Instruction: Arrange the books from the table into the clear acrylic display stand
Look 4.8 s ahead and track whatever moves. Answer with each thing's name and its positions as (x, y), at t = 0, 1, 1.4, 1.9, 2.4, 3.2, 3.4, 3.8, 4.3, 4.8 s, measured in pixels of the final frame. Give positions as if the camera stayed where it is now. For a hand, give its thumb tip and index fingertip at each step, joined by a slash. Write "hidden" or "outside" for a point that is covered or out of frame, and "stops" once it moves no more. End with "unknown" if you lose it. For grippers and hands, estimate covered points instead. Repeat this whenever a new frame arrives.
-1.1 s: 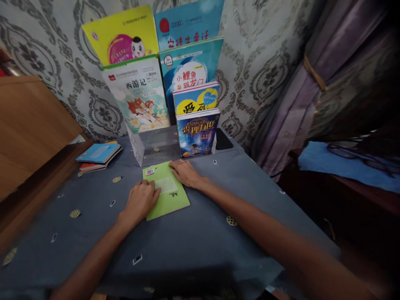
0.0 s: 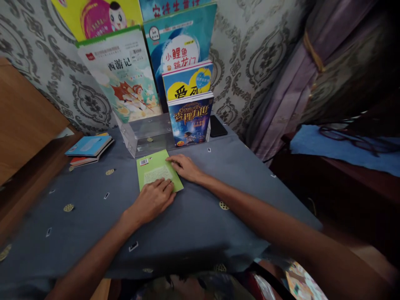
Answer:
green-backed book with guitar boy cover: (158, 173) (157, 173) (157, 174) (157, 176) (158, 176) (164, 163) (162, 155) (155, 162) (161, 172) (168, 180)
left hand: (174, 193)/(172, 188) (175, 194)/(174, 188) (169, 203)/(174, 192) (132, 206)/(149, 198) (140, 185)/(158, 185) (145, 158)/(143, 169) (137, 149)/(144, 158) (133, 149)/(142, 152) (145, 158)/(145, 155) (148, 170)/(148, 167)
right hand: (172, 164)/(165, 161) (183, 188)/(176, 189) (184, 193)/(179, 195) (183, 193)/(177, 193) (183, 192)/(176, 192) (182, 177)/(179, 170) (175, 175)/(172, 171) (169, 173)/(171, 177) (171, 164)/(169, 164) (180, 168)/(179, 163)

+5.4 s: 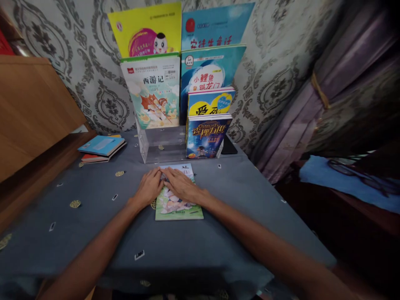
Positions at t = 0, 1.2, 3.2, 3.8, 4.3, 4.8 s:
green-backed book with guitar boy cover: (177, 191) (178, 190) (158, 152) (153, 129) (155, 117) (155, 122)
left hand: (162, 180)/(164, 172) (185, 215)/(197, 210) (143, 144)/(144, 143) (139, 128)/(140, 126) (140, 125)/(140, 124) (138, 120)/(139, 120)
right hand: (165, 182)/(160, 171) (187, 182)/(183, 172) unknown

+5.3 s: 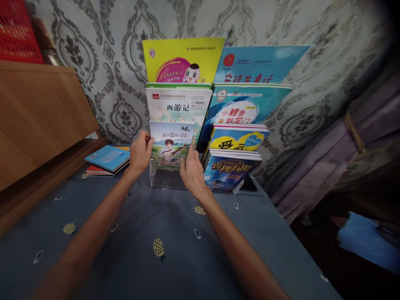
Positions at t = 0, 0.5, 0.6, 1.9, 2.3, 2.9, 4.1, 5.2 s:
blue-backed book with girl in hat cover: (108, 157) (108, 157) (108, 157) (108, 157) (108, 157) (108, 157) (103, 163) (108, 207)
left hand: (152, 139)/(151, 140) (152, 139)/(152, 140) (152, 139)/(152, 139) (152, 136)/(151, 142) (150, 139)/(151, 138) (150, 146)/(151, 146) (113, 178)/(107, 173) (102, 199)/(100, 192)
right hand: (183, 158)/(190, 139) (183, 158)/(191, 138) (183, 157)/(192, 138) (185, 155)/(194, 133) (186, 156)/(195, 133) (187, 167)/(194, 145) (174, 217)/(167, 203) (172, 217)/(166, 208)

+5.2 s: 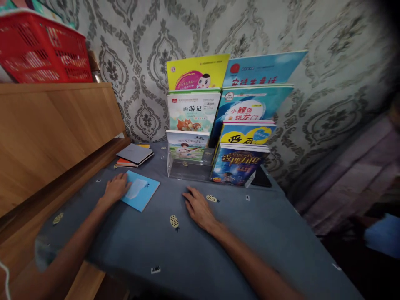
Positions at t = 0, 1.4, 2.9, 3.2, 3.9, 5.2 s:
blue-backed book with girl in hat cover: (136, 189) (192, 211) (190, 211) (189, 211) (191, 211) (195, 213)
left hand: (131, 183)/(128, 178) (167, 196)/(169, 196) (167, 195)/(169, 190) (167, 196)/(170, 190) (164, 206)/(169, 202) (199, 243)/(208, 240)
right hand: (187, 202)/(182, 195) (179, 210)/(174, 207) (188, 215)/(190, 198) (198, 215)/(201, 199) (206, 209)/(203, 199) (212, 198)/(207, 190)

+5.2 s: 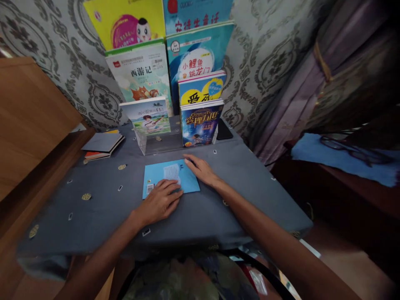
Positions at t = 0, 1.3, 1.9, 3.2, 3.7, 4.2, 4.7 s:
blue-backed book with girl in hat cover: (170, 178) (171, 177) (171, 178) (167, 174) (162, 162) (161, 185) (156, 183)
left hand: (178, 200)/(186, 194) (189, 171)/(190, 161) (164, 181)/(163, 170) (159, 186)/(160, 184) (138, 160)/(138, 174) (148, 169)/(151, 170) (171, 176)/(177, 171)
right hand: (185, 161)/(180, 156) (188, 158)/(184, 154) (184, 168)/(181, 160) (184, 164)/(186, 171) (190, 159)/(186, 172) (182, 163)/(179, 164) (184, 163)/(181, 165)

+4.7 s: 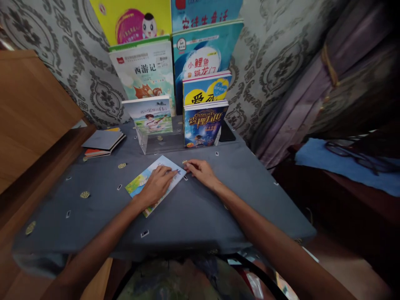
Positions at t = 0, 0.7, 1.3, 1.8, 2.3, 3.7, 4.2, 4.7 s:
blue-backed book with girl in hat cover: (156, 183) (155, 181) (155, 181) (155, 183) (155, 182) (154, 175) stops
left hand: (172, 177)/(178, 172) (180, 179)/(181, 175) (179, 176)/(179, 177) (171, 183)/(173, 179) (149, 194)/(150, 183) (168, 195)/(169, 181) (169, 196)/(171, 185) (168, 194)/(170, 188)
right hand: (185, 164)/(181, 166) (186, 164)/(181, 164) (188, 163)/(182, 164) (185, 169)/(179, 171) (175, 169)/(171, 169) (168, 160)/(163, 156) (174, 180)/(165, 179) (174, 182)/(166, 180)

